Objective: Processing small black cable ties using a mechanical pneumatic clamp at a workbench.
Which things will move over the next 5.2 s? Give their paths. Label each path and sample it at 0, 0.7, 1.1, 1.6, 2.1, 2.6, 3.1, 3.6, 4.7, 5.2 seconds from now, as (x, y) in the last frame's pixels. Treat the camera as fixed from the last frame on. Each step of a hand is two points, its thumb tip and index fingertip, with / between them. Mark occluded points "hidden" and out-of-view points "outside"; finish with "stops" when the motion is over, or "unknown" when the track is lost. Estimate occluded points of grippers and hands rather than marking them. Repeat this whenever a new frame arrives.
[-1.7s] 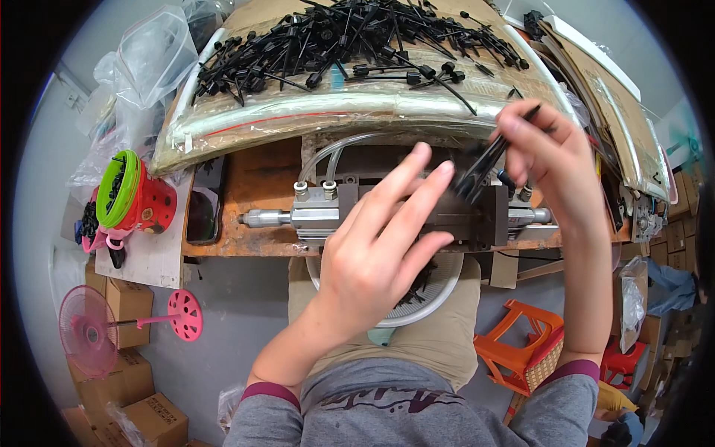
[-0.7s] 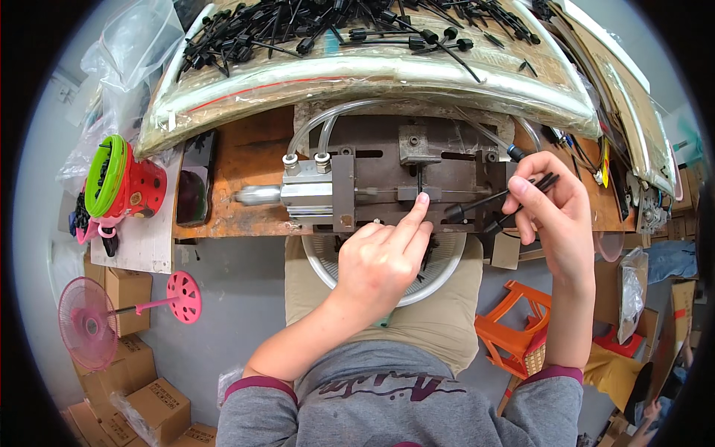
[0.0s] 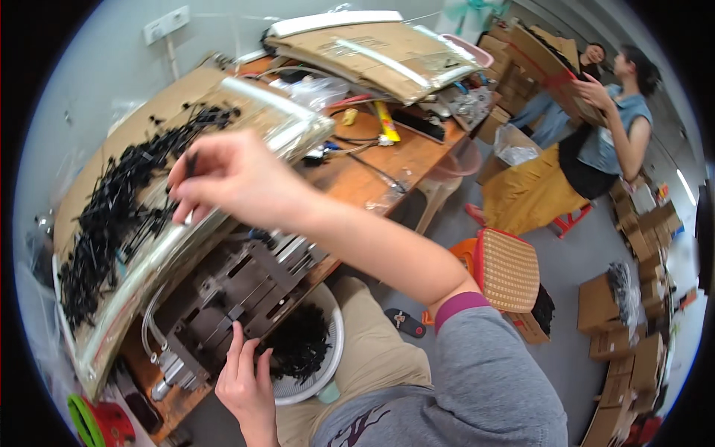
bunch of black cable ties: (190, 170) (181, 210) (224, 250) (275, 289) (285, 300) (280, 340) (276, 369) hidden (288, 387) (286, 366)
left hand: (263, 354)/(251, 347) (246, 348)/(226, 330) (252, 358)/(236, 348) (273, 356)/(260, 346) (271, 350)/(257, 337) (289, 384)/(251, 363) outside unknown
right hand: (182, 192)/(179, 188) (174, 235)/(182, 232) (214, 340)/(228, 332) (274, 299)/(259, 289) (278, 303)/(287, 298) (277, 316)/(288, 317) (260, 364)/(266, 363) (239, 396)/(253, 390) (275, 384)/(282, 384) (280, 365)/(279, 366)

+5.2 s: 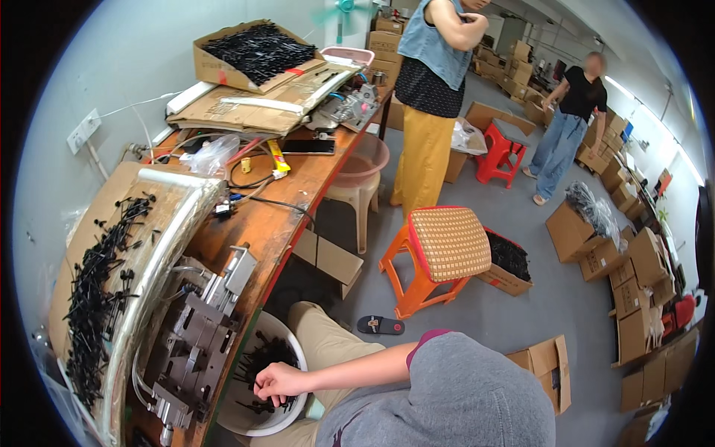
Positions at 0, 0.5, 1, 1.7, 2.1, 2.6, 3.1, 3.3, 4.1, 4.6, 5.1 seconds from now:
bunch of black cable ties: (266, 393) hidden hidden hidden hidden (262, 374) (189, 358) (197, 351) hidden hidden hidden
bunch of black cable ties: (127, 295) (127, 295) (127, 295) (127, 295) (127, 295) (127, 295) (127, 295) (131, 277) (165, 328) (206, 355) (213, 336)
left hand: (242, 422)/(222, 420) (249, 415)/(233, 412) (250, 415)/(238, 414) outside (312, 424)/(292, 412) (292, 400)/(267, 389) (232, 386)/(214, 376) (234, 378)/(220, 370) (212, 370)/(181, 365) (236, 386)/(214, 372) (233, 376)/(220, 368)
right hand: (260, 394)/(261, 395) (264, 389)/(272, 387) (268, 386)/(278, 383) (266, 384)/(273, 382) (266, 385)/(276, 383) (251, 376)/(258, 379) (130, 290)/(119, 271) (134, 269)/(119, 266) (156, 324)/(164, 322) (199, 354)/(207, 356) (204, 322)/(212, 329)

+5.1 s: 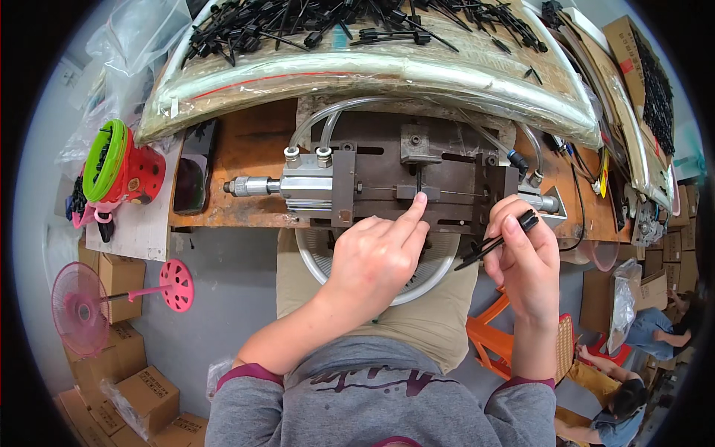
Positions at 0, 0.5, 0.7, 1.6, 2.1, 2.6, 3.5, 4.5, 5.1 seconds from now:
bunch of black cable ties: (497, 240) (475, 254) (494, 232) (421, 183) (424, 259) (389, 181) hidden hidden hidden
black cable tie: (419, 181) (417, 203) (417, 203) hidden hidden hidden hidden hidden hidden
black cable tie: hidden hidden (406, 270) (402, 240) (356, 275) (327, 287) hidden (330, 229) (404, 262)
left hand: (410, 247)/(417, 230) (436, 287)/(450, 261) (415, 280)/(417, 257) (399, 275)/(401, 257) (402, 282)/(405, 243) (335, 282)/(336, 264) unknown
right hand: (508, 218)/(497, 228) (497, 217)/(472, 221) (477, 225)/(472, 212) (419, 247)/(418, 222) (404, 313)/(421, 285) (392, 186)/(381, 187) unknown

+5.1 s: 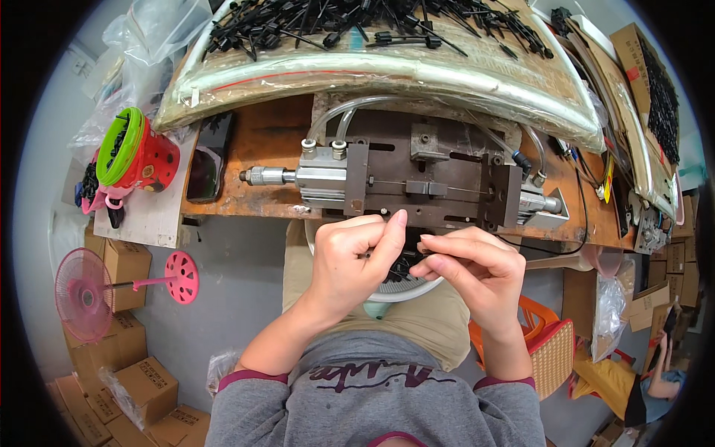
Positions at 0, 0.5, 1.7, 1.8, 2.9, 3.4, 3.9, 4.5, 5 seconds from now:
black cable tie: (411, 253) (402, 265) (427, 178) (427, 178) hidden hidden hidden hidden hidden
black cable tie: hidden hidden (431, 265) (431, 265) (422, 268) (423, 181) (428, 177) hidden hidden
bunch of black cable ties: (404, 40) (404, 40) (404, 40) (404, 40) (404, 40) (404, 40) (427, 43) (457, 50) (453, 174)
left hand: (403, 219)/(382, 251) (406, 227)/(388, 258) (424, 244)/(422, 226) (425, 244)/(421, 225) (422, 234)/(422, 211) (417, 249)/(424, 227) (420, 243)/(424, 227) (450, 258)/(453, 214) (428, 235)/(429, 185)
right hand: (430, 260)/(424, 241) (426, 271)/(429, 263) (499, 240)/(495, 218) (502, 240)/(497, 219) (432, 267)/(441, 263) (457, 49)/(465, 33) (446, 57)/(451, 39) (467, 56)/(467, 43) (461, 188)/(451, 163)

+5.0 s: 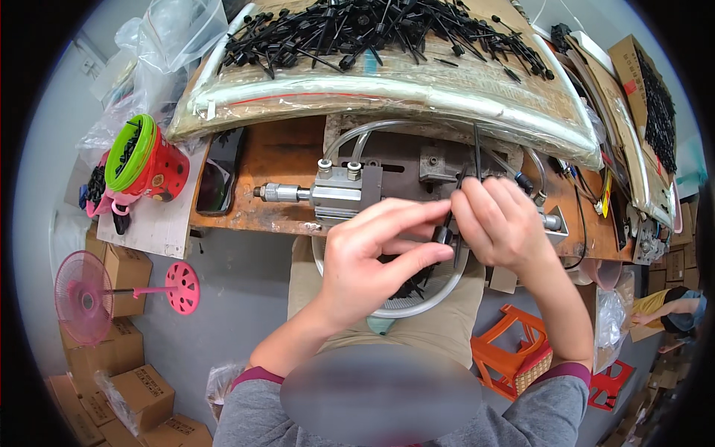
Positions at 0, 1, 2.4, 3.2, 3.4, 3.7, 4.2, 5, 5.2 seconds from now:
bunch of black cable ties: (460, 196) (476, 255) (436, 203) (424, 204) hidden hidden hidden hidden hidden
pile of black cable ties: (374, 31) (374, 31) (374, 31) (376, 18) (384, 17) (389, 16) (431, 31) (441, 25) (441, 25)
left hand: (436, 253)/(439, 206) (448, 287)/(446, 269) (415, 325)/(417, 297) (281, 18)/(251, 17) (290, 22)/(267, 17) (319, 10)/(281, 8) (399, 13)/(347, 3) (380, 42)/(377, 17) (378, 71)/(379, 51)
right hand: (467, 208)/(458, 185) (460, 255)/(469, 273) (436, 265)/(439, 250) (425, 267)/(428, 256) (404, 297)/(404, 284) (386, 317)/(385, 302) (393, 327)/(396, 315) (464, 137)/(474, 129) (415, 74)/(422, 53)

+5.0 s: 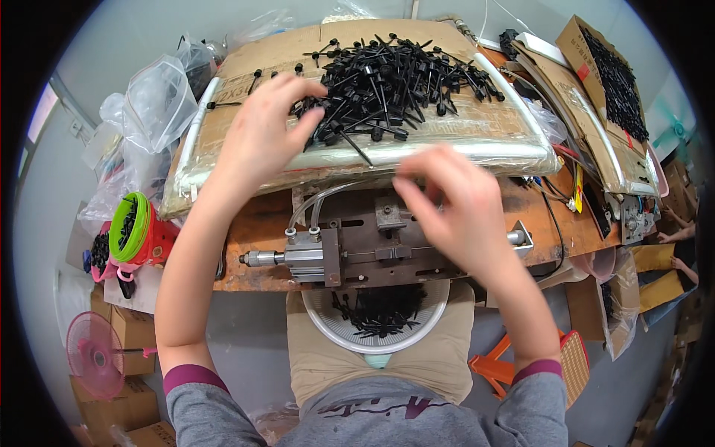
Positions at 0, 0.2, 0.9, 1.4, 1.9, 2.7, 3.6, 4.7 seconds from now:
bunch of black cable ties: hidden (356, 123) (377, 124) (423, 98) (471, 136) (472, 246) (484, 260) (395, 240)
left hand: (322, 112)/(317, 88) (327, 138)/(325, 118) (351, 198)/(347, 163) (374, 282)/(374, 246) (414, 262)/(402, 201) (399, 297)/(401, 280) (401, 299)/(399, 285) (372, 126)/(368, 118)
right hand: (403, 188)/(410, 178) (359, 134)/(363, 112) (400, 122)/(390, 119) (417, 109)/(414, 94) (470, 131)/(453, 120) (479, 250)/(460, 246) (482, 275)/(460, 227) (400, 291)/(404, 283)

